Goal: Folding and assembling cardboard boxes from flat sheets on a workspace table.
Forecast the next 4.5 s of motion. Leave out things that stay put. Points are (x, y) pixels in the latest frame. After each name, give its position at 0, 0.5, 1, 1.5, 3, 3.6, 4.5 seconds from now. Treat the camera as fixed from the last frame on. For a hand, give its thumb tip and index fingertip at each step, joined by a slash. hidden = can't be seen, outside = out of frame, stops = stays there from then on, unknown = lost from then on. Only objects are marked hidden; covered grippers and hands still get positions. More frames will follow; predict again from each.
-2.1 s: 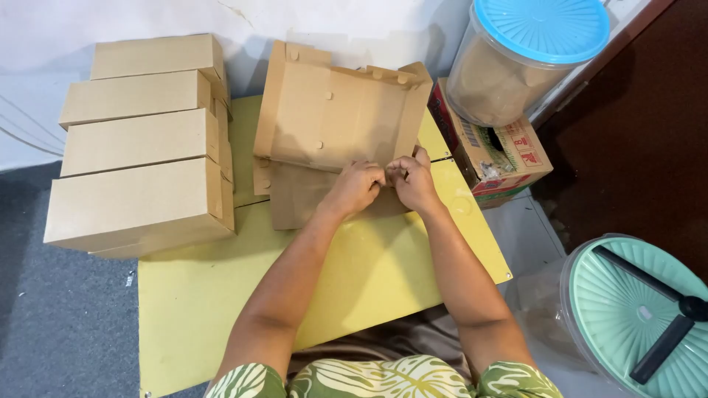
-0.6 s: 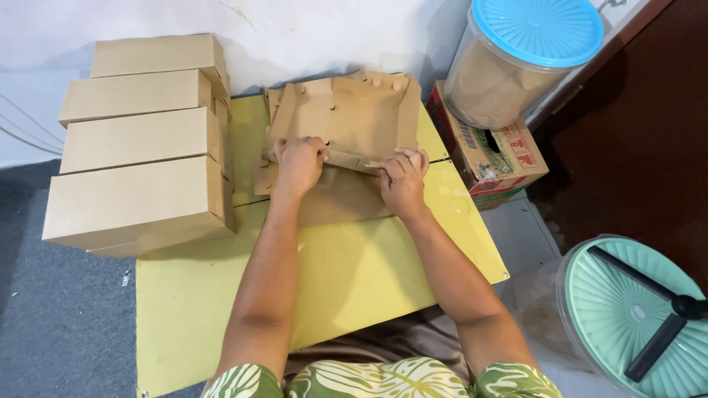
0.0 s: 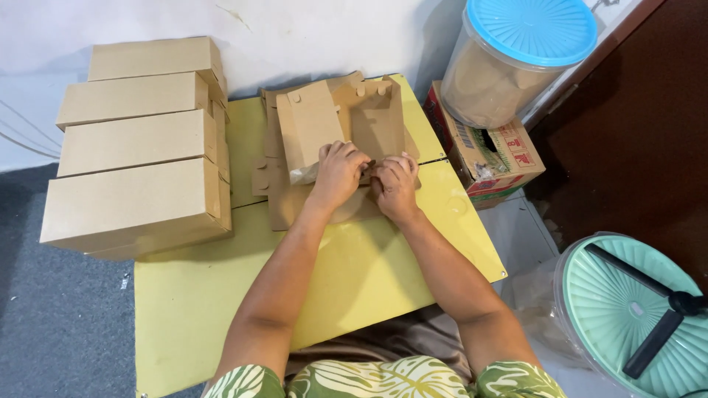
brown cardboard box with hinged lid: (343, 130) (343, 131) (343, 130) (345, 130) (330, 143) (325, 135) (327, 134)
left hand: (365, 166)/(365, 165) (361, 167)/(365, 167) (364, 170)/(366, 173) (350, 164)/(354, 162) (386, 196)/(380, 191) (363, 186)/(355, 188) (367, 181)/(365, 171)
right hand: (373, 175)/(373, 174) (372, 173)/(373, 174) (373, 172)/(377, 175) (411, 156)/(426, 141) (385, 170)/(387, 178) (387, 170)/(388, 178) (377, 176)/(381, 178)

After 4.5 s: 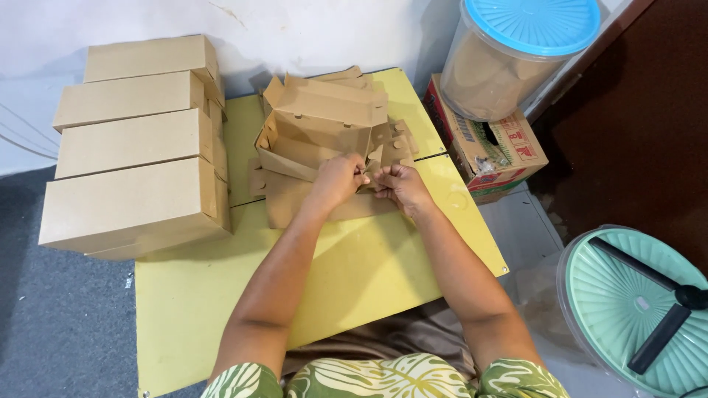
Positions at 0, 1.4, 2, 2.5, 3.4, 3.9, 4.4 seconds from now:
left hand: (364, 179)/(362, 169) (368, 184)/(368, 171) (370, 183)/(370, 170) (368, 185)/(366, 179) (362, 164)/(363, 163) (361, 169)/(363, 169) (362, 173)/(366, 172)
right hand: (375, 173)/(379, 175) (370, 173)/(383, 171) (374, 169)/(379, 170) (367, 169)/(371, 179) (353, 189)/(357, 192) (369, 176)/(373, 183) (367, 176)/(373, 185)

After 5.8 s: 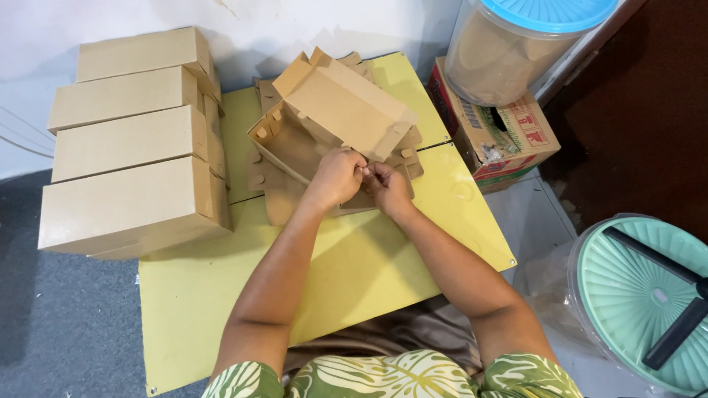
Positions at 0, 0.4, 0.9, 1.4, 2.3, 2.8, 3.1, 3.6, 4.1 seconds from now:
left hand: (361, 170)/(363, 170) (353, 175)/(356, 170) (367, 179)/(360, 157) (369, 158)/(370, 153) (370, 165)/(378, 153) (366, 155)/(368, 148) (356, 146)/(363, 145) (364, 156)/(371, 154) (368, 162)/(382, 160)
right hand: (363, 169)/(360, 176) (373, 166)/(382, 161) (404, 147)/(404, 146) (397, 153)/(399, 151) (378, 165)/(386, 141) (363, 175)/(387, 145) (364, 172)/(367, 168) (370, 165)/(376, 166) (378, 163)/(381, 170)

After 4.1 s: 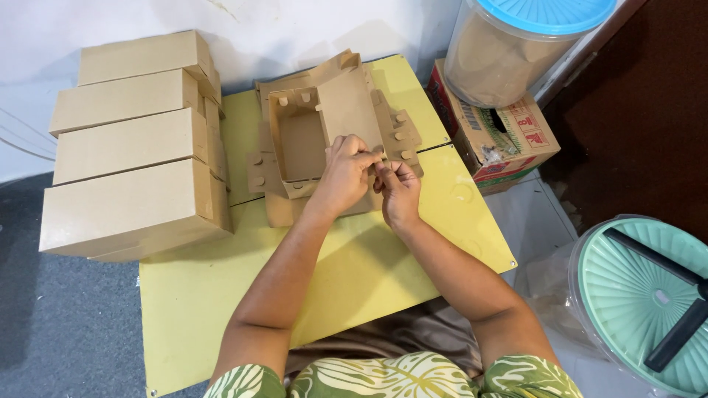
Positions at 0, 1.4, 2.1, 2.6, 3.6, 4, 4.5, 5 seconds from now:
left hand: (368, 163)/(381, 162) (370, 164)/(372, 162) (365, 159)/(368, 153) (371, 164)/(369, 166) (370, 161)/(375, 158) (370, 161)/(379, 156) (369, 158)/(370, 154) (370, 162)/(371, 158)

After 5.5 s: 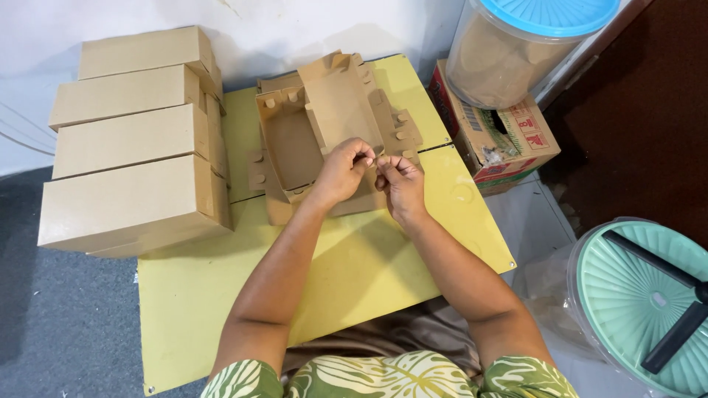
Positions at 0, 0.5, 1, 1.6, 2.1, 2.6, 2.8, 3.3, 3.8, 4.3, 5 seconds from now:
brown cardboard box with hinged lid: (315, 128) (317, 138) (354, 143) (338, 113) (324, 116) stops
left hand: (372, 161)/(372, 157) (376, 171)/(376, 165) (374, 201)/(377, 204) (279, 149)/(285, 138) (372, 161)/(369, 157) (368, 165)/(370, 156) (368, 166)/(370, 158) (370, 171)/(369, 168) (366, 168)/(366, 165) stops
right hand: (379, 159)/(381, 164) (377, 155)/(382, 167) (402, 147)/(394, 146) (411, 138)/(393, 143) (383, 155)/(383, 156) (376, 160)/(379, 160) (375, 161)/(379, 161) (374, 162)/(377, 162) (376, 161)/(378, 162) (375, 165)/(377, 165) (377, 161)/(373, 169)

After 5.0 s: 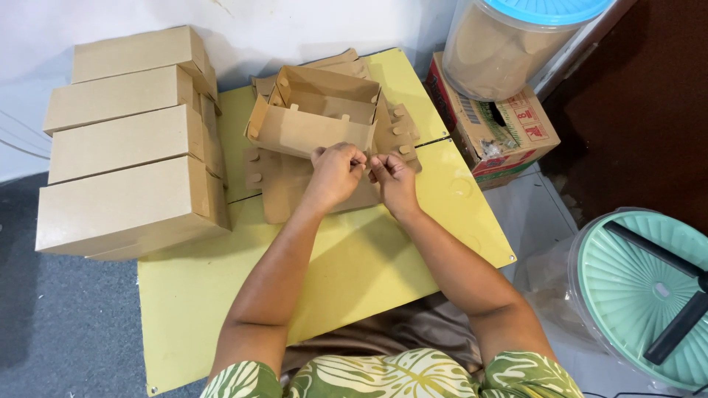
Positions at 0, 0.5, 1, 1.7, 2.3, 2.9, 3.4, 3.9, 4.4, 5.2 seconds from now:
brown cardboard box with hinged lid: (317, 115) (309, 111) (307, 111) (341, 131) (323, 133) (336, 141) (339, 144) (342, 155) (340, 171) (340, 161)
left hand: (361, 168)/(363, 164) (350, 159)/(348, 150) (344, 160)/(346, 159) (268, 132)/(279, 130) (258, 130)/(247, 101) (261, 121)/(247, 92) (279, 126)/(276, 110) (285, 142)/(287, 125) (282, 177)/(291, 152) (282, 193)/(293, 141)
right hand: (374, 158)/(370, 166) (373, 183)/(355, 152) (388, 155)/(362, 150) (390, 144)/(413, 134) (397, 144)/(404, 135) (407, 134)/(412, 118) (403, 134)/(403, 133) (401, 140)/(401, 137) (395, 199)/(392, 144) (397, 178)/(393, 133)

